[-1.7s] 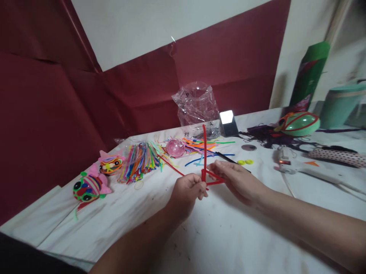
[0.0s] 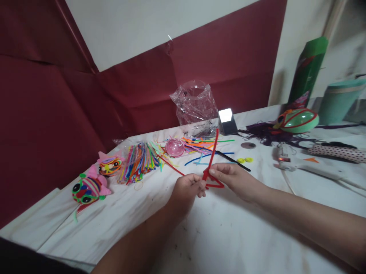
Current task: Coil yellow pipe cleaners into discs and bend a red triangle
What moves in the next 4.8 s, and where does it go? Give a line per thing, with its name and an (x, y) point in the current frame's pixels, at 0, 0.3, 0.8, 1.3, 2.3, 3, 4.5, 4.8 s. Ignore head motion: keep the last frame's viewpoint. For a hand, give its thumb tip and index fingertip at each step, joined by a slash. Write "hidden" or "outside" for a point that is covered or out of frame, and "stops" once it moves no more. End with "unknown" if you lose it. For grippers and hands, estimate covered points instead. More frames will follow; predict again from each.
red pipe cleaner bent into a triangle: (206, 174) (211, 178) (206, 173) (207, 174) (210, 193) (207, 180) (204, 176) (204, 175)
left hand: (205, 184)/(204, 188) (207, 188)/(206, 193) (204, 182)/(203, 188) (206, 184)/(205, 190) (209, 187)/(204, 191) (199, 176)/(196, 178) (196, 176)/(195, 179) (200, 177)/(199, 179)
right hand: (208, 171)/(209, 182) (207, 174)/(214, 184) (206, 177)/(208, 184) (205, 178)/(208, 185) (215, 176)/(203, 172) (208, 183)/(208, 191) (206, 182)/(215, 194) (205, 182)/(215, 194)

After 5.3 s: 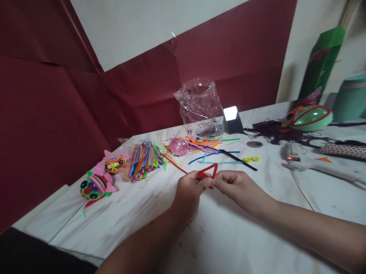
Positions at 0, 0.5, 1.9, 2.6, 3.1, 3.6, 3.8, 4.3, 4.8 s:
red pipe cleaner bent into a triangle: (208, 173) (201, 172) (205, 175) (210, 184) (211, 183) (209, 176) (210, 175) (206, 175) (209, 179)
left hand: (210, 179)/(209, 179) (201, 171)/(199, 177) (205, 175)/(201, 181) (212, 184)/(207, 189) (210, 183)/(208, 190) (207, 178)/(203, 186) (210, 180)/(208, 184) (207, 176)/(206, 180) (210, 180)/(207, 184)
right hand: (210, 181)/(220, 192) (213, 170)/(214, 178) (215, 163)/(210, 173) (211, 173)/(210, 171) (211, 173)/(211, 183) (209, 184)/(211, 190) (211, 184)/(216, 190) (217, 182)/(210, 179) (217, 186)/(209, 185)

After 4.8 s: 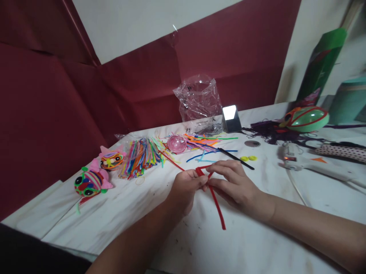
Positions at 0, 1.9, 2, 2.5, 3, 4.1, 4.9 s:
red pipe cleaner bent into a triangle: (207, 177) (208, 173) (207, 171) (206, 173) (205, 171) (214, 183) (212, 181)
small metal scissors: hidden hidden hidden outside hidden (219, 165) (220, 170)
left hand: (209, 178)/(205, 182) (210, 175)/(206, 176) (209, 174)/(204, 175) (208, 173)/(204, 175) (206, 172)/(203, 175) (218, 188)/(222, 185) (213, 184)/(212, 183)

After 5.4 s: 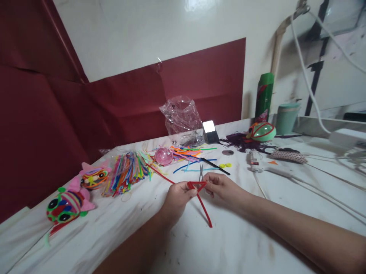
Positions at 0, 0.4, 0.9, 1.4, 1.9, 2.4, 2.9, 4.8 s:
red pipe cleaner bent into a triangle: (197, 188) (187, 178) (187, 182) (193, 192) (194, 191) (196, 190) (185, 175) (185, 177)
small metal scissors: (201, 175) (230, 148) (228, 154) (226, 161) stops
left hand: (197, 191)/(199, 187) (185, 179)/(185, 181) (187, 183)/(185, 187) (194, 193)/(189, 197) (195, 190)/(190, 194) (195, 190)/(193, 196) (184, 179)/(182, 184) (187, 182)/(181, 187)
right hand: (202, 183)/(206, 188) (226, 145)/(231, 150) (200, 154)/(201, 159) (187, 184)/(192, 187) (187, 182)/(191, 185) (189, 179)/(194, 183) (191, 174)/(193, 178) (187, 183)/(188, 186)

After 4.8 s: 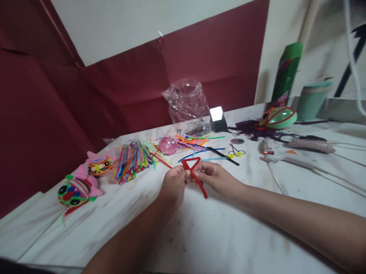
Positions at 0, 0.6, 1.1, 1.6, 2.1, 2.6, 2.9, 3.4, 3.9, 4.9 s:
red pipe cleaner bent into a triangle: (192, 167) (189, 167) (193, 171) (195, 170) (195, 171) (197, 170) (196, 170) (197, 171) (197, 173) (197, 181)
left hand: (193, 172)/(187, 177) (189, 171)/(185, 176) (192, 176)/(189, 178) (195, 178)/(192, 182) (197, 180)/(193, 183) (200, 179)/(196, 182) (199, 179)/(195, 183) (200, 179)/(196, 183) (200, 178)/(196, 181) (198, 176)/(195, 178)
right hand: (193, 174)/(194, 177) (198, 171)/(199, 172) (198, 177)/(194, 178) (197, 174)/(196, 173) (195, 174)/(197, 176) (196, 170)/(201, 174) (195, 171)/(200, 174) (196, 166)/(200, 172) (196, 168)/(201, 175) (202, 170)/(195, 170)

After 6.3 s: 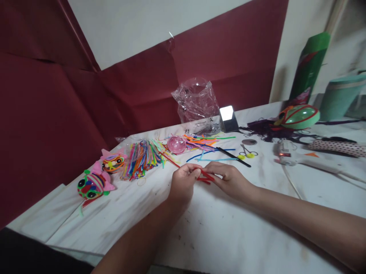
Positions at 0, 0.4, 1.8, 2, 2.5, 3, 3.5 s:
red pipe cleaner bent into a triangle: (205, 176) (200, 173) (202, 173) (200, 176) (199, 182) (202, 173) (197, 168)
right hand: (207, 175)/(200, 179) (203, 181)/(197, 180) (204, 176)/(208, 186) (205, 182)/(211, 189) (208, 188)/(214, 195) (205, 177)/(212, 185) (205, 170)/(207, 180)

